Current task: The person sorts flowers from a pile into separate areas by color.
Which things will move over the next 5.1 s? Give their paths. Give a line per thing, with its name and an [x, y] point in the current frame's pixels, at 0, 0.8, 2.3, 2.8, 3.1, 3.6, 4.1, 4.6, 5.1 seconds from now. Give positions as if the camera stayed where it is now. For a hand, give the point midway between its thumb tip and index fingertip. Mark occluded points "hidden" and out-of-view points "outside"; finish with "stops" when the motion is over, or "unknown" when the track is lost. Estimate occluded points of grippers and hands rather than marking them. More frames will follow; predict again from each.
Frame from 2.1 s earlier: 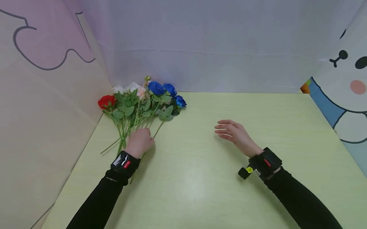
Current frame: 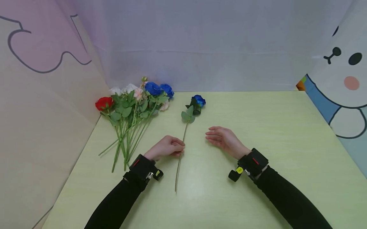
blue rose: [188, 121] [208, 115] [219, 113] [237, 113] [253, 110] [274, 108] [286, 110] [286, 113] [282, 114]
left hand: [184, 147] [202, 146] [203, 137] [192, 132] [188, 132] [185, 132] [183, 132] stops
right hand: [211, 130] [207, 126] [214, 123] [233, 122] [250, 120] [271, 119] [288, 126] [290, 129] [288, 129]

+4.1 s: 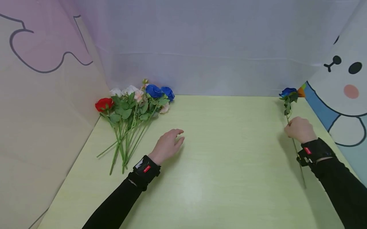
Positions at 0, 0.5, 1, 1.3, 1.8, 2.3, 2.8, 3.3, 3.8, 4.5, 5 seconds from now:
left hand: [183, 136] [183, 136] [182, 137] [183, 137] [179, 135] [173, 129] [162, 124] [140, 123] [130, 129] stops
right hand: [288, 131] [290, 134] [287, 135] [288, 136] [288, 133] [267, 122] [229, 124] [203, 123] [191, 126] [186, 128] [186, 128]

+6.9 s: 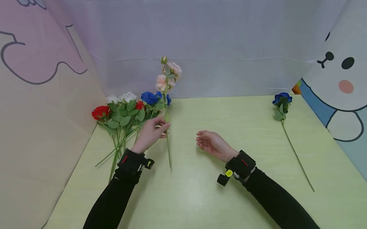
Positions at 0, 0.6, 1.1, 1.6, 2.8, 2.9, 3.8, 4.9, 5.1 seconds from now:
pale pink flower sprig: [165, 107] [181, 107] [187, 108] [190, 112] [206, 119] [210, 119] [244, 122] [249, 125] [249, 125]
left hand: [168, 126] [185, 125] [190, 127] [194, 127] [186, 130] [183, 130] [168, 131] stops
right hand: [197, 135] [196, 140] [191, 145] [188, 149] [205, 152] [208, 152] [243, 153] [250, 142] [249, 142]

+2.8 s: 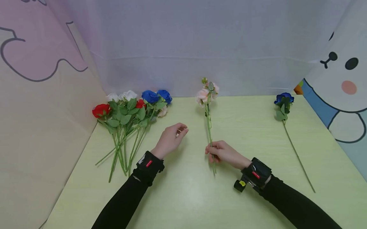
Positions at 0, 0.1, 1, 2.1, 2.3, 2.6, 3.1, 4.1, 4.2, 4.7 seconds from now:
pale pink flower sprig: [208, 118] [212, 118] [246, 121] [251, 124] [250, 125] [251, 126] [251, 126] [253, 124] stops
left hand: [187, 130] [184, 130] [169, 130] [168, 130] [168, 130] [168, 131] [169, 131] [163, 129] [162, 129] [153, 127]
right hand: [206, 152] [209, 152] [244, 154] [251, 143] [250, 143] [251, 143] [252, 144] [248, 129] [245, 128] [227, 124]

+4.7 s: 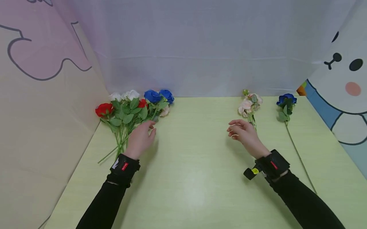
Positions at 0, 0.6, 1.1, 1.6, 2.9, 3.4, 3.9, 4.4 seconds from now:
red rose: [112, 126] [112, 126] [112, 126] [112, 126] [112, 126] [114, 125] [111, 113] [110, 106]
left hand: [155, 127] [140, 126] [133, 131] [120, 132] [116, 139] [118, 137] [113, 127] [112, 120]
right hand: [229, 125] [208, 125] [193, 130] [184, 132] [176, 137] [177, 136] [179, 135] [182, 134]

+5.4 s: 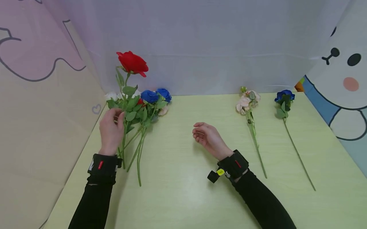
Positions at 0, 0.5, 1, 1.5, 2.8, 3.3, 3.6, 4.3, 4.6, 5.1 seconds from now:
red rose: [124, 99] [149, 96] [169, 95] [177, 104] [191, 116] [198, 118] [204, 119] [215, 120] [217, 119] [214, 120]
left hand: [123, 112] [148, 110] [171, 108] [182, 114] [195, 125] [190, 123] stops
right hand: [194, 128] [200, 127] [203, 129] [197, 134] [191, 147] [198, 144] [203, 143] [213, 140] stops

